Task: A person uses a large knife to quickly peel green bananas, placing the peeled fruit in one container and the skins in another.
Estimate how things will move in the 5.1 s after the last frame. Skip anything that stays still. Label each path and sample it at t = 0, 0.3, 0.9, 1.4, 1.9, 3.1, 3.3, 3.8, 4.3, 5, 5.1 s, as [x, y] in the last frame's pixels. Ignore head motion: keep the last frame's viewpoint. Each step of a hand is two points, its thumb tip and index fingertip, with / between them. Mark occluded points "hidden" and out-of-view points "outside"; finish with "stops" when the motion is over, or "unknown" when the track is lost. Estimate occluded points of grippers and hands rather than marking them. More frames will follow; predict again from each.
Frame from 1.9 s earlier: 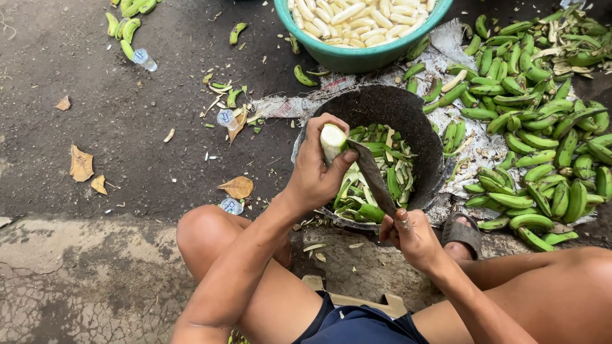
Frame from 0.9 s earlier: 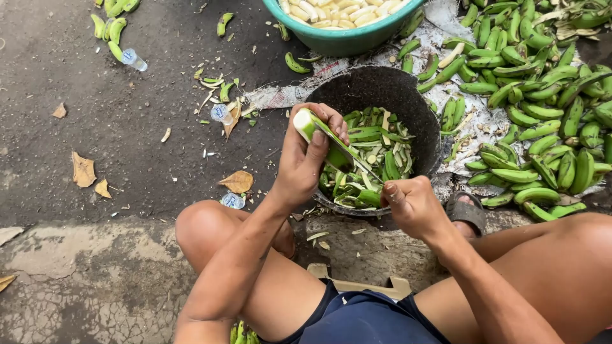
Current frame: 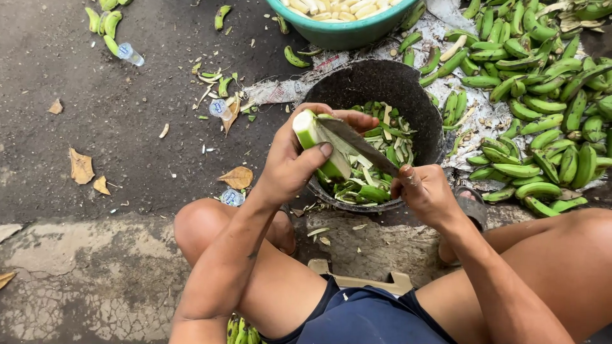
large knife: [366, 151] [368, 146] [362, 155] [391, 122] [409, 98] [369, 128] [351, 151] [358, 143] [382, 130] [359, 165] [359, 165]
green banana: [320, 145] [320, 147] [327, 143] [321, 128] [367, 155] [353, 161] [356, 162] [357, 161] [334, 150] [311, 129] [309, 131]
left hand: [333, 150]/[337, 117] [328, 154]/[343, 102] [341, 148]/[345, 115] [323, 114]/[331, 92] [374, 150]/[371, 131] [351, 142]/[368, 142] [353, 148]/[371, 152] [352, 146]/[368, 158] [317, 119]/[349, 126] [325, 129]/[326, 111] [327, 132]/[326, 115]
right hand: [402, 162]/[396, 202] [403, 157]/[389, 207] [389, 176]/[394, 209] [403, 161]/[380, 200] [373, 150]/[387, 171] [397, 160]/[415, 177] [386, 169]/[411, 187] [388, 165]/[413, 189] [408, 166]/[374, 199] [390, 190]/[368, 228] [389, 191]/[366, 227]

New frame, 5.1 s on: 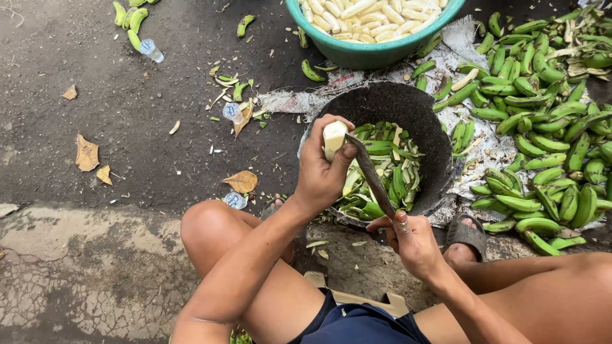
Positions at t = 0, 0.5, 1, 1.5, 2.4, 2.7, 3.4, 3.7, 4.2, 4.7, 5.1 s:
large knife: [374, 180] [376, 172] [375, 165] [401, 149] [479, 125] [512, 130] [513, 130] [533, 133] [392, 175] [395, 144] [388, 164]
green banana: [335, 141] [344, 152] [348, 144] [343, 144] [365, 180] hidden hidden hidden hidden hidden hidden
thick green banana: hidden hidden hidden hidden hidden hidden hidden [367, 174] [378, 193] [370, 171] [378, 188]
left hand: [353, 144]/[351, 128] [347, 148]/[363, 137] [340, 135]/[366, 123] [325, 107]/[369, 118] [359, 154]/[367, 165] [369, 96]/[368, 104] [335, 187]/[336, 173] [371, 170]/[364, 172] [394, 193]/[385, 172] [381, 176]/[371, 160] [390, 202]/[382, 188]
right hand: [402, 209]/[374, 242] [407, 194]/[385, 217] [405, 191]/[383, 213] [424, 183]/[412, 211] [489, 168]/[429, 191] [516, 178]/[447, 198] [512, 181]/[446, 203] [505, 192]/[451, 206] [418, 200]/[425, 216] [419, 172]/[406, 200] [414, 186]/[419, 209]

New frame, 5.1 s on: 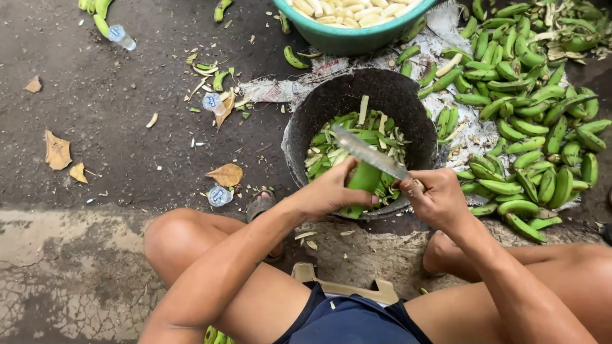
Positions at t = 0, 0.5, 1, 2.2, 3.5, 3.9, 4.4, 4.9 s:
large knife: [374, 157] [388, 149] [374, 173] [370, 164] [429, 136] [385, 162] [367, 174] [375, 164]
thick green banana: [363, 182] [370, 188] [326, 139] [336, 142] [374, 162] [329, 142] [327, 150] [334, 154]
left hand: [376, 197]/[368, 181] [374, 208]/[376, 186] [340, 145]/[342, 131] [329, 139]/[345, 122] [349, 130]/[366, 137] [319, 122]/[332, 119] [348, 153]/[340, 137] [348, 164]/[358, 147]
right hand: [400, 179]/[405, 201] [405, 162]/[403, 191] [404, 198]/[368, 225] [402, 178]/[378, 214] [399, 173]/[396, 160] [416, 190]/[375, 210] [394, 195]/[368, 218] [411, 172]/[393, 193]

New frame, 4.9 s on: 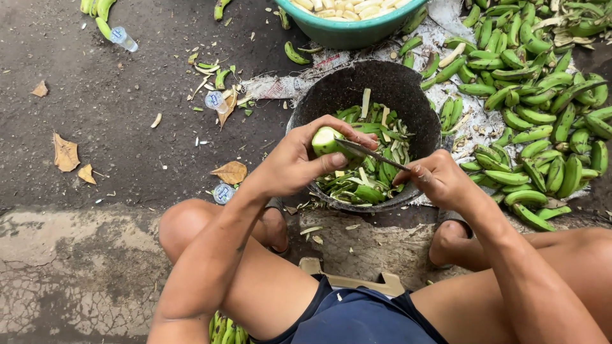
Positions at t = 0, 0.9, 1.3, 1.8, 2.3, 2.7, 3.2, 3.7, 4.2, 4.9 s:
large knife: [377, 157] [427, 95] [435, 88] [379, 156] [365, 154] [355, 150] [349, 144] [353, 144] [422, 101] [418, 85]
thick green banana: [335, 146] [381, 150] [354, 138] [329, 116] [328, 121] [328, 129] [331, 125] [333, 129] [347, 126] [381, 146]
left hand: [348, 155]/[358, 138] [390, 173]/[382, 126] [375, 156]/[360, 134] [345, 124]/[339, 83] [336, 131]/[340, 108] [300, 111]/[338, 113] [292, 105]/[326, 102] [287, 107]/[320, 101] [321, 93]/[351, 102] [399, 157]/[383, 112]
right hand: [413, 163]/[396, 185] [388, 163]/[387, 160] [420, 138]/[413, 146] [409, 177]/[374, 200] [392, 178]/[362, 207] [384, 171]/[374, 202] [376, 170]/[360, 197] [377, 167]/[360, 195] [393, 161]/[375, 175] [391, 163]/[388, 157]

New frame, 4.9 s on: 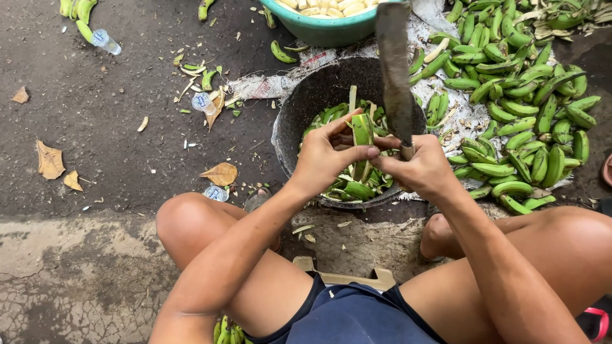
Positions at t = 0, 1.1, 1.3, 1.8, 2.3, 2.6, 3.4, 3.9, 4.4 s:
large knife: [397, 81] [380, 87] [373, 85] [417, 64] [346, 122] [371, 100] [362, 103] [337, 159] [350, 126]
thick green banana: [362, 143] [364, 146] [362, 149] [315, 106] [322, 113] [327, 112] [323, 123] [348, 147] [335, 144]
left hand: [380, 153]/[363, 109] [367, 142]/[358, 122] [362, 142]/[356, 123] [315, 110]/[301, 96] [337, 128]/[307, 110] [334, 127]/[303, 110] [330, 138]/[310, 125] [352, 171]/[360, 136] [343, 159]/[341, 129]
right hand: [374, 160]/[371, 154] [367, 151]/[373, 159] [371, 160]/[374, 157] [389, 132]/[398, 143] [377, 149]/[396, 177] [388, 128]/[402, 171] [384, 135]/[398, 173] [368, 172]/[399, 182] [378, 151]/[398, 179]

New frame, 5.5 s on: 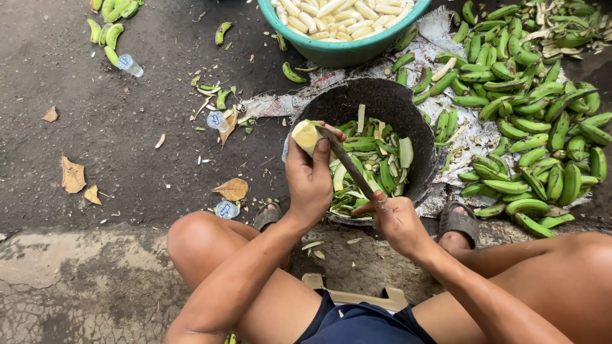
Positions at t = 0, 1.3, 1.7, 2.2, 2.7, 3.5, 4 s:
large knife: [350, 167] [360, 155] [358, 153] [342, 164] [356, 154] [446, 109] [469, 100]
thick green banana: [309, 140] [324, 141] [318, 140] [324, 152] [333, 152] [347, 161] hidden
left hand: [324, 140]/[328, 127] [313, 131]/[330, 114] [292, 120]/[318, 128] [304, 121]/[331, 131] [309, 120]/[331, 130] [350, 140]/[354, 152] [339, 164]/[331, 164]
right hand: [379, 191]/[358, 219] [389, 174]/[368, 209] [384, 180]/[374, 210] [365, 194]/[375, 207] [378, 183]/[390, 210] [459, 149]/[396, 171] [478, 148]/[410, 165]

